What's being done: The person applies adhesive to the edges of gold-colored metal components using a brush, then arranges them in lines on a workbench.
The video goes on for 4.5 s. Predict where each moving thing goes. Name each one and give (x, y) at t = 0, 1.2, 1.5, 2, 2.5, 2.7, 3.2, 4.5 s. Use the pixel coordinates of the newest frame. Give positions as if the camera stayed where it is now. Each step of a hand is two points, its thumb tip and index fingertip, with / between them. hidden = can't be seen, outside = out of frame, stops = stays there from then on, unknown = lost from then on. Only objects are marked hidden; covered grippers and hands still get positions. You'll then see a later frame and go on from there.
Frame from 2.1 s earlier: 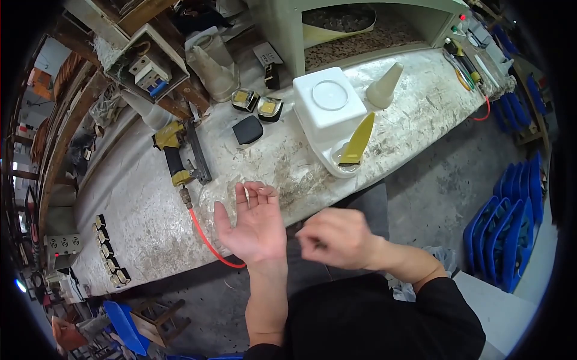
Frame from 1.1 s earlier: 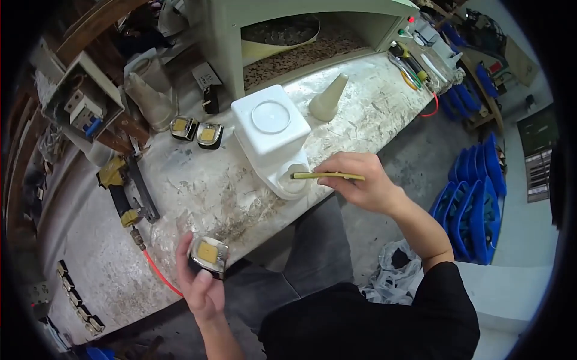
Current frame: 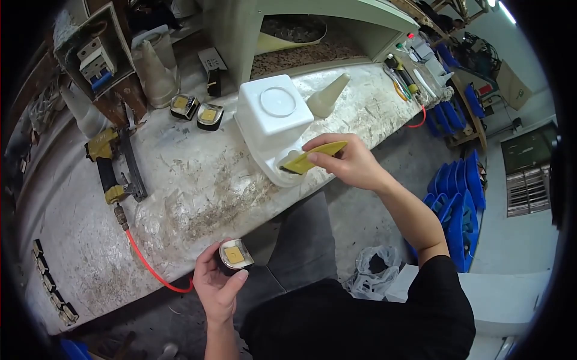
yellow glue brush: (312, 157) (346, 231) (314, 265) (300, 286) (267, 337) (251, 348) outside (227, 218)
black and gold heel block: (234, 256) (250, 251) (256, 267) (244, 275) (230, 299) (217, 321) (204, 335) (54, 267)
left hand: (244, 277)/(216, 244) (263, 254)/(231, 258) (276, 269)/(252, 295) (261, 277)/(235, 304) (248, 309)/(200, 302) (239, 337)/(189, 308) (208, 359)/(179, 309) (65, 273)/(48, 283)
right hand: (315, 158)/(310, 155) (361, 228)/(352, 208) (324, 262)/(314, 252) (314, 281)/(301, 281) (300, 319)/(292, 334) (286, 330)/(283, 343) (254, 351)/outside (256, 218)/(249, 208)

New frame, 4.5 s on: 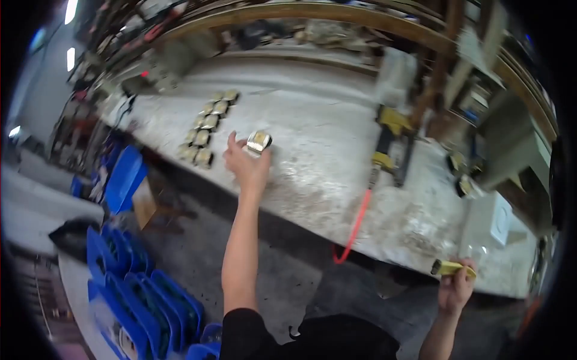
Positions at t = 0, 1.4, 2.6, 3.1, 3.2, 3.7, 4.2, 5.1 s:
yellow glue brush: (453, 268) (491, 298) (465, 339) (460, 349) (468, 347) (472, 355) outside (451, 338)
black and gold heel block: (259, 142) (216, 146) stops
black and gold heel block: (455, 162) (442, 197) (452, 311) (451, 312) (450, 311) (443, 327) (423, 339) (395, 302)
left hand: (265, 157)/(236, 141) (440, 206)/(449, 186) (441, 317)/(453, 334) (442, 318)/(454, 332) (441, 319)/(452, 329) (430, 342)/(446, 323) outside/(433, 309) (387, 320)/(401, 270)
right hand: (460, 280)/(460, 273) (495, 298)/(497, 287) (462, 340)/(472, 333) (461, 347)/(472, 344) (457, 356)/(467, 356) outside outside (450, 342)/(451, 343)

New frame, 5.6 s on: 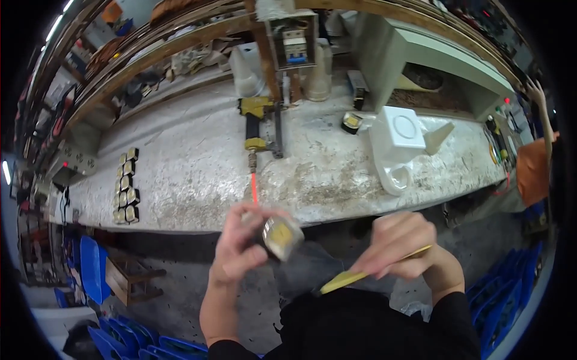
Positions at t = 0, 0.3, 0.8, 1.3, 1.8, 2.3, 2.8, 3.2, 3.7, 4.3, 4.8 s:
yellow glue brush: (361, 274) (352, 249) (339, 221) (338, 211) (419, 176) (426, 209) (428, 213) (430, 215) (422, 248) (416, 274) (408, 284)
black and gold heel block: (280, 237) (209, 171) (202, 173) (129, 174) (141, 181) stops
black and gold heel block: (352, 122) (352, 122) (352, 122) (352, 122) (352, 122) (347, 144) (340, 168) (327, 180) (357, 231) (354, 234) (363, 249)
black heel block: (359, 98) (359, 98) (359, 98) (359, 98) (359, 98) (362, 112) (351, 143) stops
left hand: (260, 251)/(257, 205) (201, 182)/(197, 157) (211, 181)/(182, 174) (132, 176)/(114, 171) (213, 153)/(209, 139) (363, 128)/(365, 107) (347, 173)/(347, 149) (338, 195)/(326, 167) (370, 244)/(368, 240) (364, 247)/(348, 258) (367, 270)/(334, 235)
right hand: (357, 269)/(351, 270) (355, 259)/(350, 252) (352, 222)/(350, 214) (349, 208)/(350, 201) (432, 178)/(424, 163) (433, 209)/(426, 198) (435, 214)/(429, 203) (438, 216)/(433, 203) (426, 254)/(425, 239) (412, 267)/(414, 257) (417, 276)/(414, 280)

